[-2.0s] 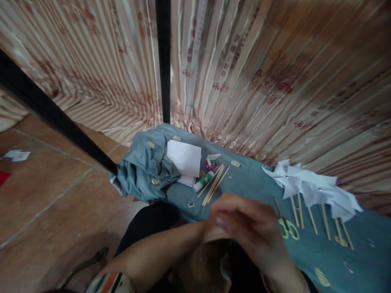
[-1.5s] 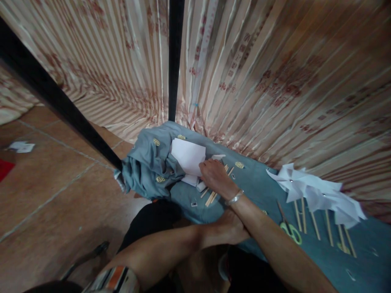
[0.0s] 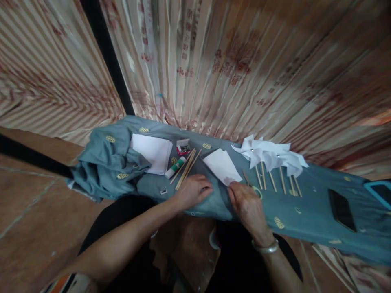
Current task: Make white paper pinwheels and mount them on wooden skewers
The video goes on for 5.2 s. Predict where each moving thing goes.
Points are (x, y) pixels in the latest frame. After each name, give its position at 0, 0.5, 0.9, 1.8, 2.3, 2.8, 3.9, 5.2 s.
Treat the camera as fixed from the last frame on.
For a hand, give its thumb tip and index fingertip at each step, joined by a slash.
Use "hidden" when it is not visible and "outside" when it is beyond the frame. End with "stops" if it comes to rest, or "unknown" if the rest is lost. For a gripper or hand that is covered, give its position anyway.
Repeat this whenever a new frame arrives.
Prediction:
white square paper sheet: (224, 167) (226, 177) (223, 178) (217, 180) (215, 181) (214, 181) (220, 182) (213, 180)
white square paper sheet: (219, 166) (212, 172) (211, 172) (174, 159) (155, 151) (153, 153) stops
left hand: (213, 190)/(212, 191) (212, 195)/(213, 195) (210, 194)/(209, 197) (151, 152)/(155, 152) (130, 152)/(138, 152) (132, 153)/(143, 148) (207, 188)/(211, 182) (211, 214)/(217, 193)
right hand: (230, 190)/(227, 187) (224, 202)/(220, 203) (234, 184)/(235, 175) (233, 178)/(233, 176) unknown

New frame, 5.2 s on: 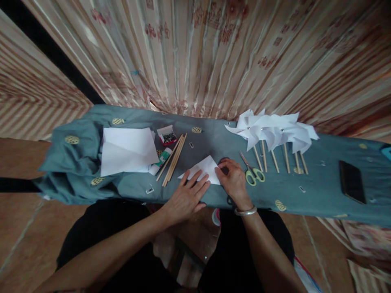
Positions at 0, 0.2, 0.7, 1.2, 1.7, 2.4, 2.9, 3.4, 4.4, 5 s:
white square paper sheet: (204, 170) (204, 170) (205, 170) (207, 171) (209, 172) (209, 173) (210, 172) (212, 178) (223, 179) (217, 172)
left hand: (204, 206)/(210, 184) (205, 205)/(210, 184) (204, 205)/(209, 184) (204, 205)/(209, 184) (203, 204)/(208, 184) (184, 205)/(190, 185) (194, 203)/(194, 181) (209, 190)/(226, 178) (216, 200)/(222, 200) (202, 190)/(208, 185)
right hand: (218, 167)/(217, 168) (218, 167)/(217, 168) (218, 167)/(216, 167) (211, 180)/(219, 166) (233, 185)/(238, 172) (246, 188)/(239, 175) (233, 183)/(230, 182) (237, 200)/(229, 198) (240, 198)/(227, 193) (236, 200)/(225, 186)

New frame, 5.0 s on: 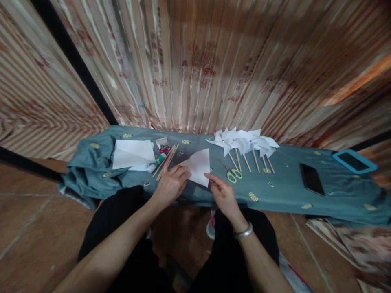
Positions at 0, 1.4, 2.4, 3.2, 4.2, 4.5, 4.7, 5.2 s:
white square paper sheet: (198, 167) (191, 183) (192, 176) stops
left hand: (186, 178)/(191, 176) (185, 195)/(189, 192) (181, 179)/(179, 187) (196, 199)/(201, 182) (197, 200)/(198, 180) (197, 200)/(199, 180) unknown
right hand: (211, 185)/(203, 175) (205, 193)/(198, 189) (202, 179)/(203, 185) (202, 179)/(202, 182) (204, 178)/(202, 176) stops

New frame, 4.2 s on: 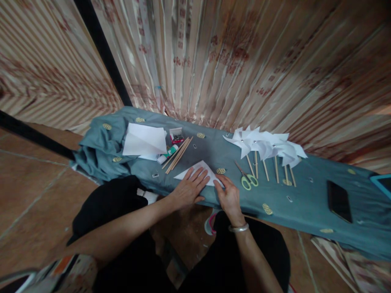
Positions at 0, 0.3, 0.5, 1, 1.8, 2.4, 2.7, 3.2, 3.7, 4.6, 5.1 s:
right hand: (216, 179)/(214, 175) (216, 179)/(213, 175) (216, 179)/(213, 175) (216, 179)/(213, 175) (215, 179)/(213, 176) (214, 179)/(212, 175) (211, 180)/(212, 176) (210, 182)/(213, 176) (209, 183)/(214, 175) (220, 185)/(226, 178) (224, 186)/(227, 179)

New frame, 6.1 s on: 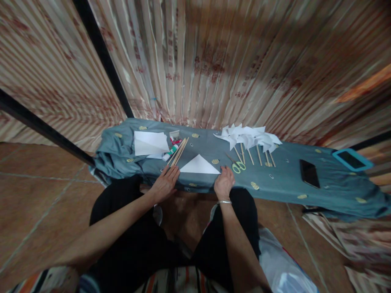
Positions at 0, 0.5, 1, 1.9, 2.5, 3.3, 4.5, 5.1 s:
left hand: (176, 188)/(180, 172) (184, 182)/(187, 166) (190, 186)/(197, 173) (177, 190)/(187, 175) (186, 183)/(190, 168) (190, 179)/(194, 163) (191, 171)/(191, 154) (192, 163)/(193, 155)
right hand: (221, 175)/(221, 166) (222, 171)/(221, 161) (201, 181)/(197, 172) (217, 172)/(217, 166) (202, 170)/(207, 159) (205, 168)/(207, 159) (208, 163)/(206, 162) (211, 172)/(203, 169)

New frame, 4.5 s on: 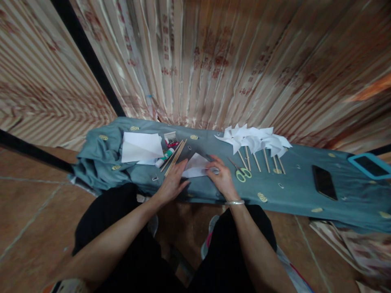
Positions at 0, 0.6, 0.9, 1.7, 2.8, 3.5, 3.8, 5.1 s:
white square paper sheet: (196, 166) (201, 170) (202, 174) (202, 161) (200, 155) (202, 156) (207, 158) (194, 145)
green-handled scissors: (239, 171) (239, 171) (239, 171) (239, 170) (230, 158) (228, 156) (231, 157) (210, 176)
left hand: (188, 180)/(188, 160) (189, 172)/(191, 161) (190, 171)/(189, 159) (191, 165)/(190, 161) (192, 156)/(187, 147) (193, 158)/(189, 149) (192, 152)/(190, 148) (187, 142)/(182, 141)
right hand: (208, 171)/(206, 169) (212, 181)/(203, 177) (212, 185)/(203, 176) (244, 176)/(243, 173) (227, 158)/(228, 158) (218, 159)/(223, 157) (220, 159)/(225, 160) (209, 176)/(202, 175)

